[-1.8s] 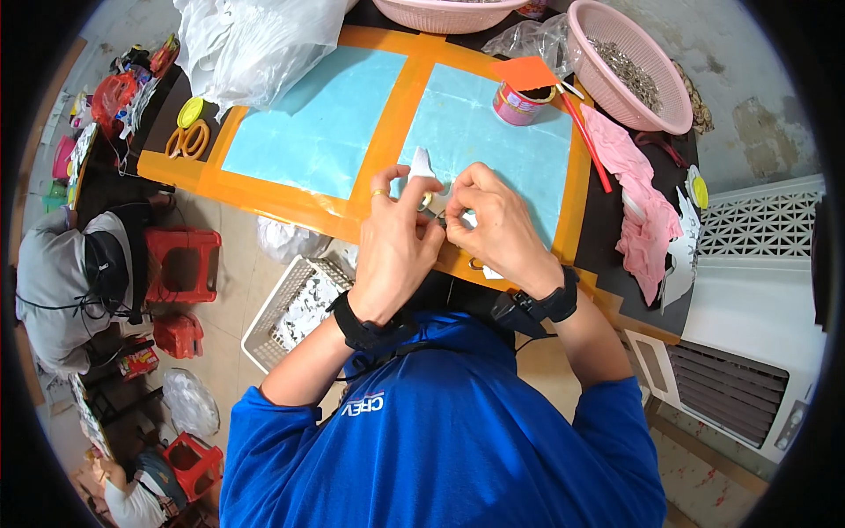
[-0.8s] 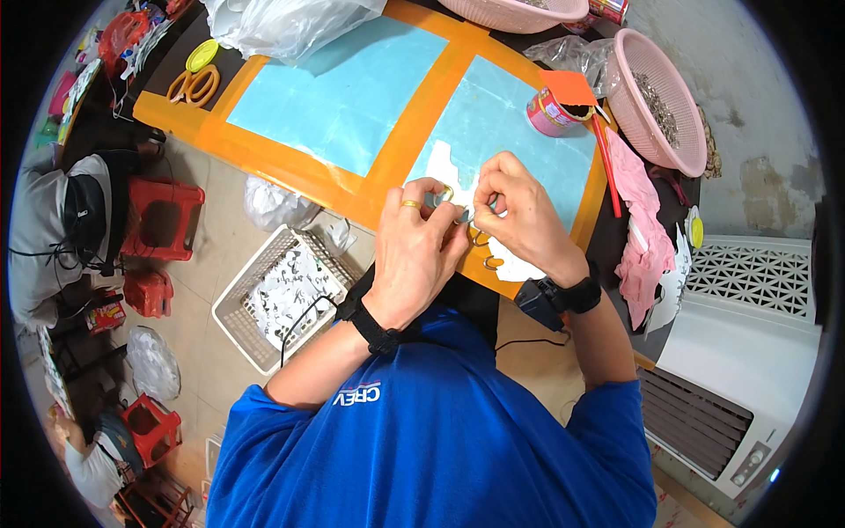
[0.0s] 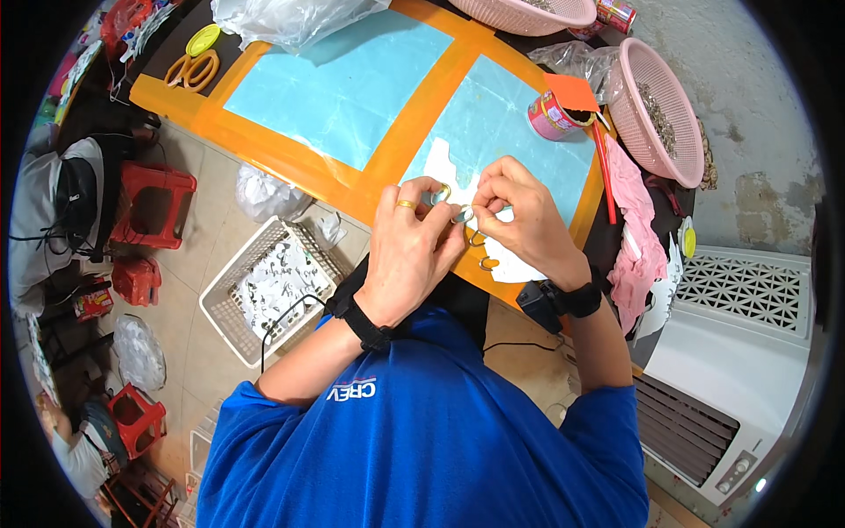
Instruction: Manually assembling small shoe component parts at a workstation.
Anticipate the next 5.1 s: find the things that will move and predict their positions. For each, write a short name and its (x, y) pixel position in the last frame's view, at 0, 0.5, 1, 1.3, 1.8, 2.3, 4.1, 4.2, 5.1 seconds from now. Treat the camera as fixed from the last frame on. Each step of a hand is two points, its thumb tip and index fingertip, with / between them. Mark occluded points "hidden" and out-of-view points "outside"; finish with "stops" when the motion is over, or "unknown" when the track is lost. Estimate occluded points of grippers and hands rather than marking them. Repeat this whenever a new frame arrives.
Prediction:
right hand: (480, 211)/(487, 207) (480, 214)/(484, 207) (480, 211)/(479, 196) (477, 219)/(481, 214) (488, 211)/(492, 206) (479, 211)/(488, 190) (465, 201)/(471, 199) (465, 202)/(471, 198) (477, 191)/(475, 177)

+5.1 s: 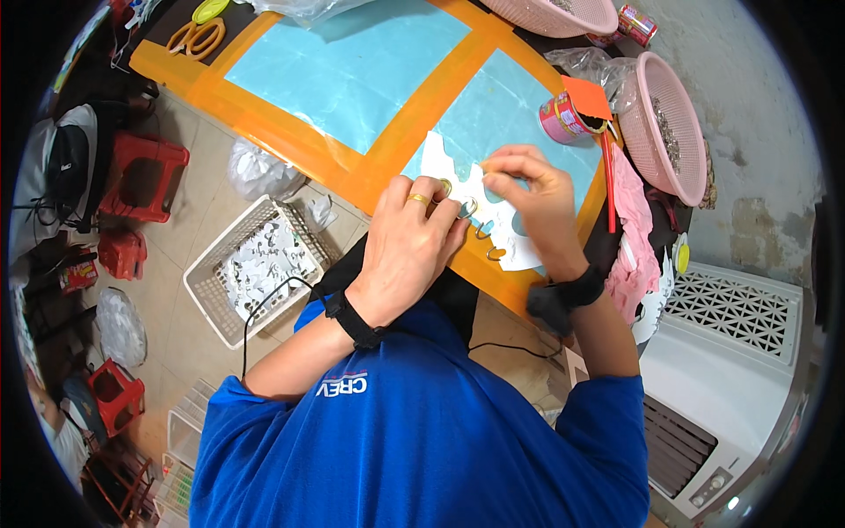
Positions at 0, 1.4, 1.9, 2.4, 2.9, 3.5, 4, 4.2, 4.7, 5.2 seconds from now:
white notched shoe panel with metal loops: (483, 207) (480, 209) (462, 186) (458, 187) (460, 188) (474, 206) (480, 204) (479, 204) (468, 201) (460, 191)
right hand: (481, 186)/(480, 172) (483, 195)/(479, 188) (478, 209)/(475, 206) (478, 203)/(474, 196) (480, 208)/(478, 201) (479, 203)/(481, 196) (492, 201)/(477, 171) (472, 214)/(457, 194) (485, 207)/(472, 197) (482, 216)/(481, 208)

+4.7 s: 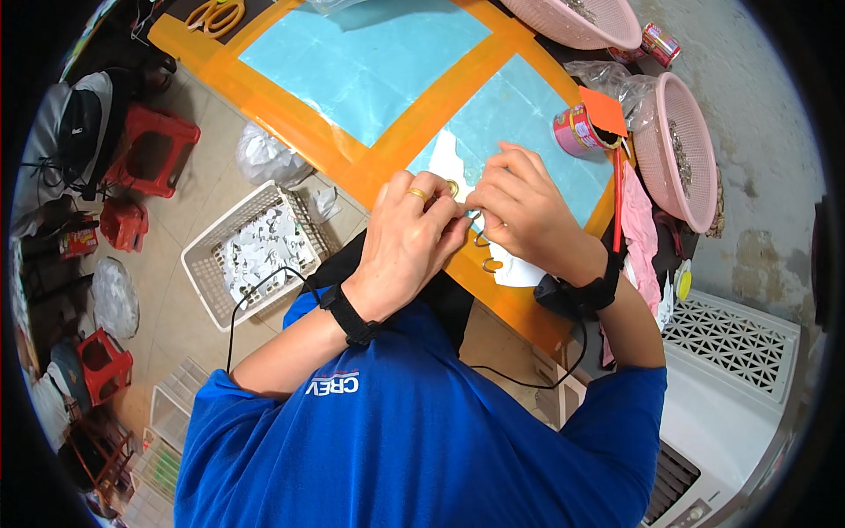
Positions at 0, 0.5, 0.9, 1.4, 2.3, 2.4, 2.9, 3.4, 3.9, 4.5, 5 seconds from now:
white notched shoe panel with metal loops: (471, 206) (464, 195) (473, 205) (483, 212) (482, 210) (481, 210) (479, 210) (477, 211) (482, 207) (494, 217) (484, 201)
small metal D-ring: (471, 214) (471, 213) (470, 213) (467, 214) (462, 213) (462, 214) (462, 211) (464, 217) (457, 218) stops
left hand: (460, 224)/(456, 213) (460, 221)/(452, 216) (459, 223)/(455, 213) (457, 224)/(456, 212) (463, 224)/(454, 213) (465, 223)/(453, 213) (464, 222)/(454, 209) (460, 230)/(458, 214) (451, 202)/(457, 182) (453, 201)/(477, 190) (460, 203)/(480, 198)
right hand: (488, 213)/(475, 202) (484, 222)/(484, 214) (487, 217)/(489, 212) (493, 251)/(485, 229) (508, 253)/(496, 228) (514, 248)/(500, 221) (487, 208)/(500, 200) (479, 220)/(488, 214) (473, 216)/(484, 213) (472, 216)/(480, 213) (474, 220)/(484, 221)

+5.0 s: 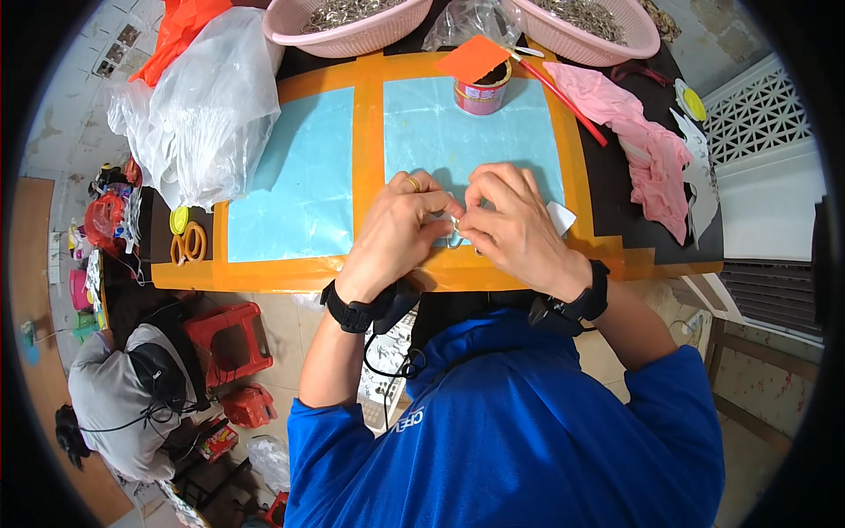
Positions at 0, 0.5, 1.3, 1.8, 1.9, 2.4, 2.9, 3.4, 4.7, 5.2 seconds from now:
white notched shoe panel with metal loops: (462, 211) (554, 216) (455, 209) (457, 212) (456, 212) (456, 216) (453, 215) (454, 210) (467, 218) (458, 212)
left hand: (449, 228)/(458, 212) (449, 227)/(452, 215) (444, 232)/(444, 221) (444, 227)/(432, 219) (442, 228)/(431, 222) (438, 232)/(425, 224) (442, 241)/(450, 228) (441, 238)/(450, 221) stops
right hand: (468, 231)/(473, 227) (463, 234)/(471, 228) (471, 224)/(477, 225) (470, 223)/(479, 222) (470, 223)/(480, 221) (473, 225)/(482, 222) (472, 225)/(480, 222) (472, 218)/(480, 217) (478, 237)/(467, 224) (492, 241)/(480, 230)

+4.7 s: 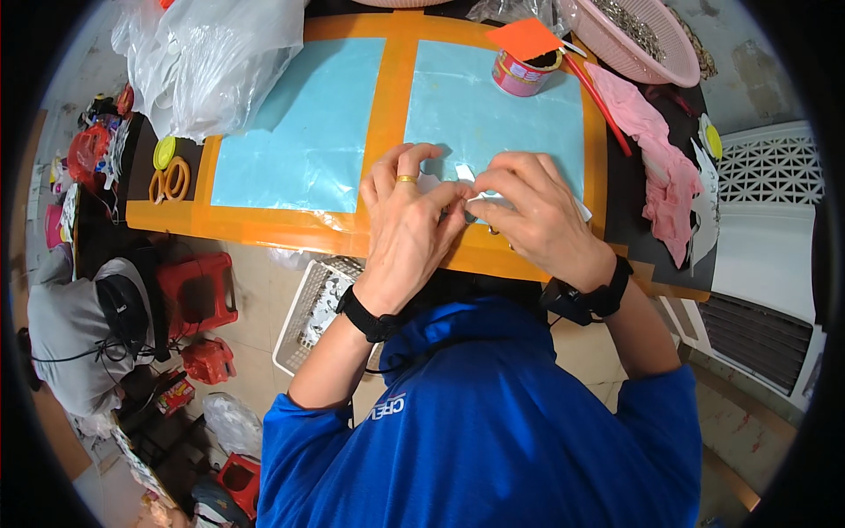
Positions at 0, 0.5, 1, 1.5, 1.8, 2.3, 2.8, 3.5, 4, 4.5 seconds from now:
white notched shoe panel with metal loops: (483, 197) (473, 189) (487, 195) (482, 194) (477, 192) (468, 186) (464, 184) (461, 183) stops
left hand: (459, 208)/(464, 192) (456, 207)/(469, 193) (452, 209)/(466, 192) (453, 207)/(467, 194) (452, 208)/(462, 195) (444, 198)/(439, 179) (435, 216)/(441, 204) (432, 218)/(447, 209) (436, 218)/(445, 201) (431, 214)/(443, 202)
right hand: (492, 219)/(484, 203) (504, 226)/(494, 212) (516, 234)/(490, 207) (514, 225)/(492, 210) (515, 225)/(495, 210) (514, 226)/(488, 211) (508, 220)/(486, 213) (507, 220)/(486, 217) (501, 220)/(487, 219) (497, 224)/(489, 224)

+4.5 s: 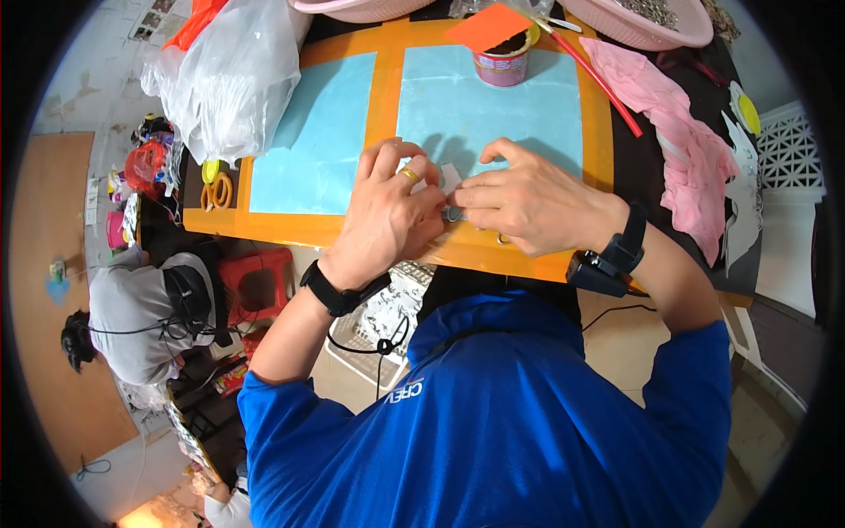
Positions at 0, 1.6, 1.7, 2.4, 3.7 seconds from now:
white notched shoe panel with metal loops: (452, 180) (461, 182) (462, 182) (463, 177) (472, 189)
left hand: (431, 212)/(438, 200) (453, 197)/(441, 167) (451, 194)/(441, 165) (450, 219)/(457, 185) (461, 213)/(460, 191)
right hand: (495, 219)/(486, 219) (512, 212)/(484, 204) (512, 212)/(484, 204) (492, 250)/(469, 204) (482, 189)/(492, 189)

